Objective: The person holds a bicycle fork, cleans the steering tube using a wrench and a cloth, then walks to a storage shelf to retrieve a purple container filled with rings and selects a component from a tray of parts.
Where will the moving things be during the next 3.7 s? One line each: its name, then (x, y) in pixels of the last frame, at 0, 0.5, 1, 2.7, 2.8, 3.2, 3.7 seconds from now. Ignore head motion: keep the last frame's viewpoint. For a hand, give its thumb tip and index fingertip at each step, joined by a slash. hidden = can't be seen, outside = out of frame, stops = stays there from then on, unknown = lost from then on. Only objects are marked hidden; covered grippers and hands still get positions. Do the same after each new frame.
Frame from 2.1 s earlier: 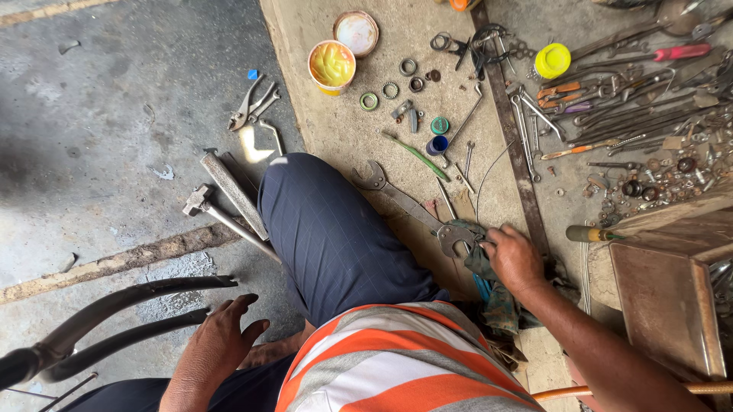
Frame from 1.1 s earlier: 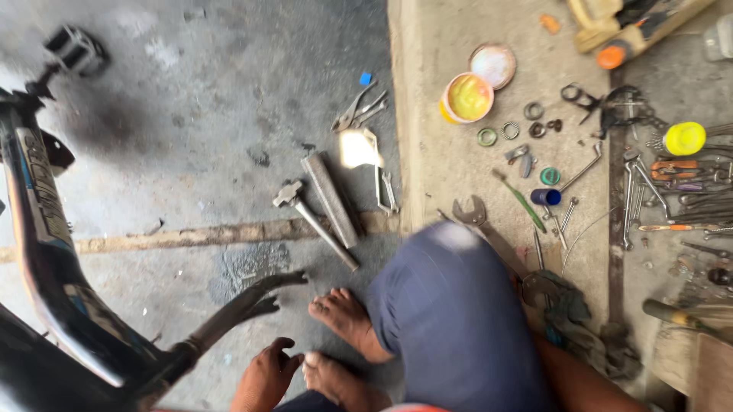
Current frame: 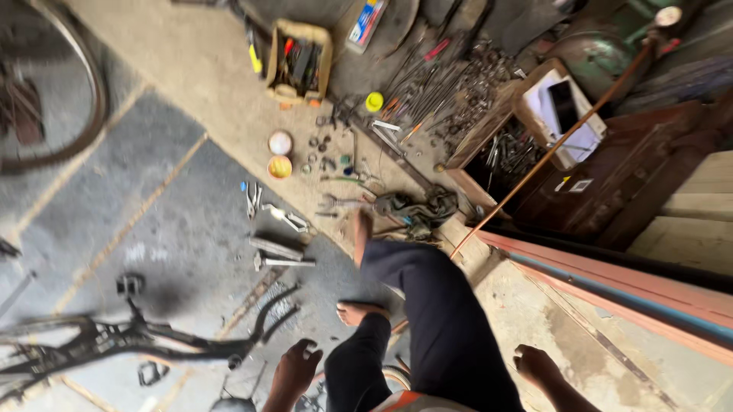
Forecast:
left hand: (320, 351)/(314, 344) (334, 221)/(324, 215) (316, 109)/(305, 112) outside unknown
right hand: (498, 359)/(501, 346) (494, 255)/(494, 248) (528, 229)/(524, 229) outside outside unknown

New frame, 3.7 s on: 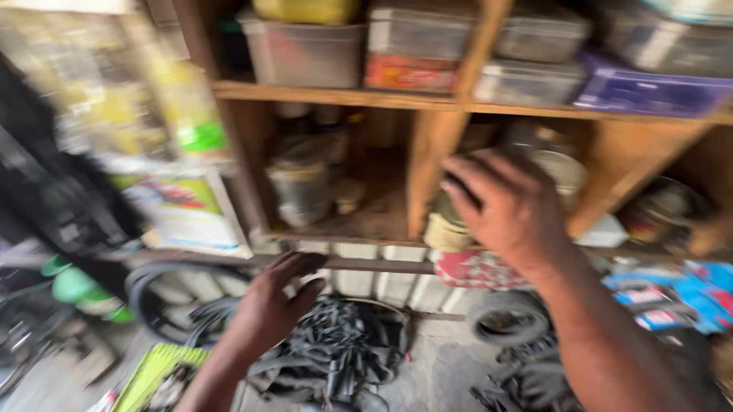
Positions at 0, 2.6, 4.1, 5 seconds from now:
purple plastic container with hinged lid: (647, 89) (643, 102) (638, 342) (411, 357)
right hand: (452, 184)/(457, 160) (694, 145)/outside (685, 402)/(711, 400) outside/(452, 378)

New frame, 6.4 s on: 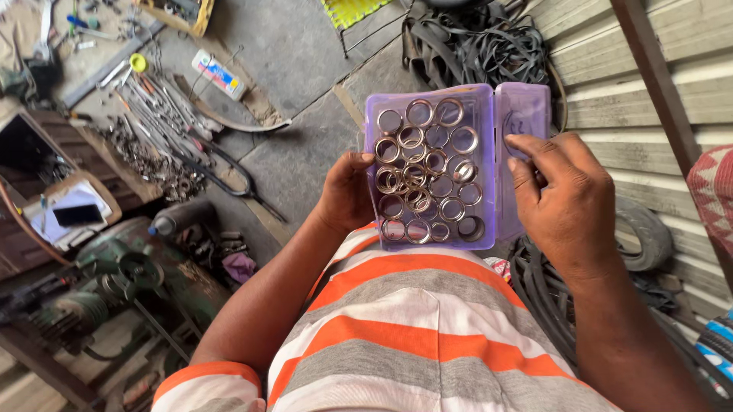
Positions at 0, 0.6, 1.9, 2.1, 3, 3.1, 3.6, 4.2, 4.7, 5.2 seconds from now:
purple plastic container with hinged lid: (432, 168) (428, 176) (432, 186) (431, 185) (428, 180) (426, 175) (423, 175) (426, 183) (433, 189) (429, 191)
left hand: (369, 156)/(406, 152) (370, 176)/(402, 161) (374, 181)/(411, 171) (371, 180)/(407, 168) (367, 178)/(397, 165) (366, 173)/(397, 161) (362, 171)/(394, 152) (371, 188)/(400, 156) (368, 202)/(404, 159) (368, 204)/(403, 156)
right hand: (510, 163)/(512, 140) (432, 202)/(410, 197) (458, 211)/(432, 204) (490, 194)/(465, 185) (441, 237)/(428, 226) (427, 242)/(411, 233) (447, 236)/(437, 222) (481, 218)/(482, 206) (477, 214)/(480, 196) (447, 194)/(441, 169)

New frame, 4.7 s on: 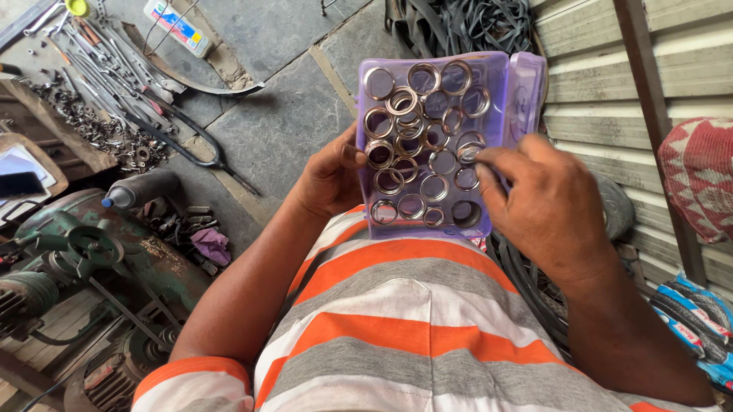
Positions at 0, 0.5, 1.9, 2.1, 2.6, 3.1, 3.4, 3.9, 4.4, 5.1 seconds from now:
purple plastic container with hinged lid: (431, 145) (427, 147) (422, 142) (419, 146) (408, 147) (408, 151) (411, 152) (401, 149) (420, 138) (422, 140)
left hand: (359, 158)/(398, 112) (360, 160)/(397, 108) (353, 157)/(386, 104) (354, 160)/(388, 106) (343, 164)/(377, 111) (340, 154)/(379, 110) (348, 163)/(383, 112) (336, 166)/(372, 116) (354, 152)/(391, 108) (360, 152)/(397, 102)
right hand: (479, 172)/(482, 151) (447, 148)/(442, 120) (438, 144)/(431, 125) (405, 150)/(392, 127) (421, 167)/(411, 155) (409, 141)/(396, 115) (404, 138)/(396, 115) (484, 112)/(476, 93) (492, 165)/(464, 138) (418, 167)/(429, 145)

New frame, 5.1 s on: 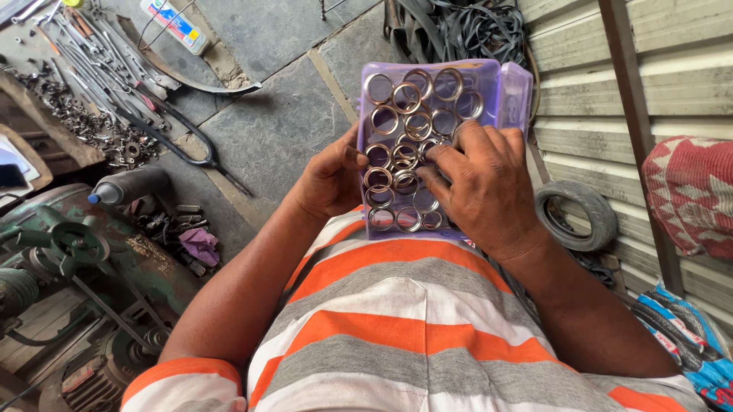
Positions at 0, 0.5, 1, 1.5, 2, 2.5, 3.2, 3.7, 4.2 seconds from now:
purple plastic container with hinged lid: (425, 149) (421, 150) (427, 151) (430, 155) (423, 156) (424, 161) (432, 168) (431, 161) (435, 154)
shiny metal bearing ring: hidden hidden (466, 138) (469, 142) (482, 152) (489, 155) (496, 152) (502, 149) (501, 141)
shiny metal bearing ring: hidden (450, 156) (432, 174) (430, 175) (424, 177) (425, 180) (433, 187) (432, 181) (435, 174)
left hand: (364, 159)/(401, 111) (358, 162)/(390, 111) (362, 161)/(398, 111) (366, 165)/(402, 113) (361, 170)/(397, 113) (364, 172)/(399, 118) (370, 177)/(405, 125) (368, 171)/(407, 120) (375, 162)/(410, 113)
right hand: (420, 175)/(432, 155) (460, 160)/(467, 150) (477, 172)/(477, 157) (455, 163)/(472, 146) (494, 156)/(497, 153) (504, 156)/(498, 159) (452, 167)/(471, 155) (521, 151)/(518, 152) (519, 143)/(516, 144)

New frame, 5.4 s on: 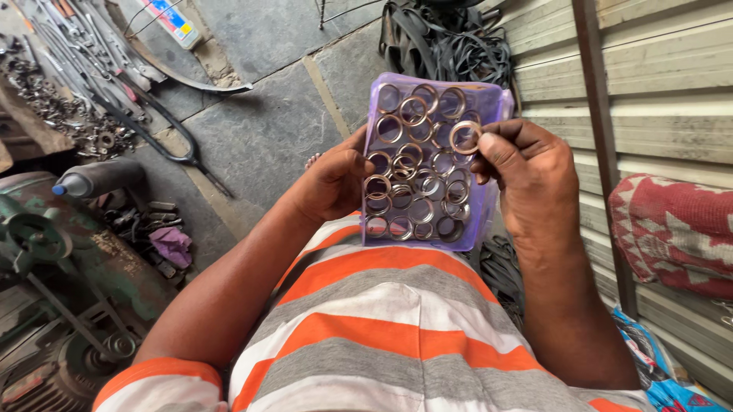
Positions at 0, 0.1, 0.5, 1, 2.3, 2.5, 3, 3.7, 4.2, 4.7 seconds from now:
shiny metal bearing ring: (465, 137) (475, 133) (488, 135) (491, 136) (430, 125) (445, 127) (455, 125) (459, 121) (485, 142) (497, 160)
left hand: (368, 169)/(403, 119) (369, 169)/(403, 118) (376, 166)/(409, 121) (373, 168)/(405, 120) (377, 167)/(407, 119) (378, 167)/(409, 120) (379, 167)/(407, 122) (379, 169)/(409, 122) (379, 167)/(410, 121) (382, 171)/(415, 126)
right hand: (483, 141)/(479, 136) (498, 137)/(491, 136) (515, 136)/(506, 138) (515, 138)/(507, 138) (441, 140)/(444, 126) (457, 135)/(456, 130) (479, 127)/(471, 132) (474, 124)/(466, 122) (484, 157)/(503, 127) (479, 169)/(500, 132)

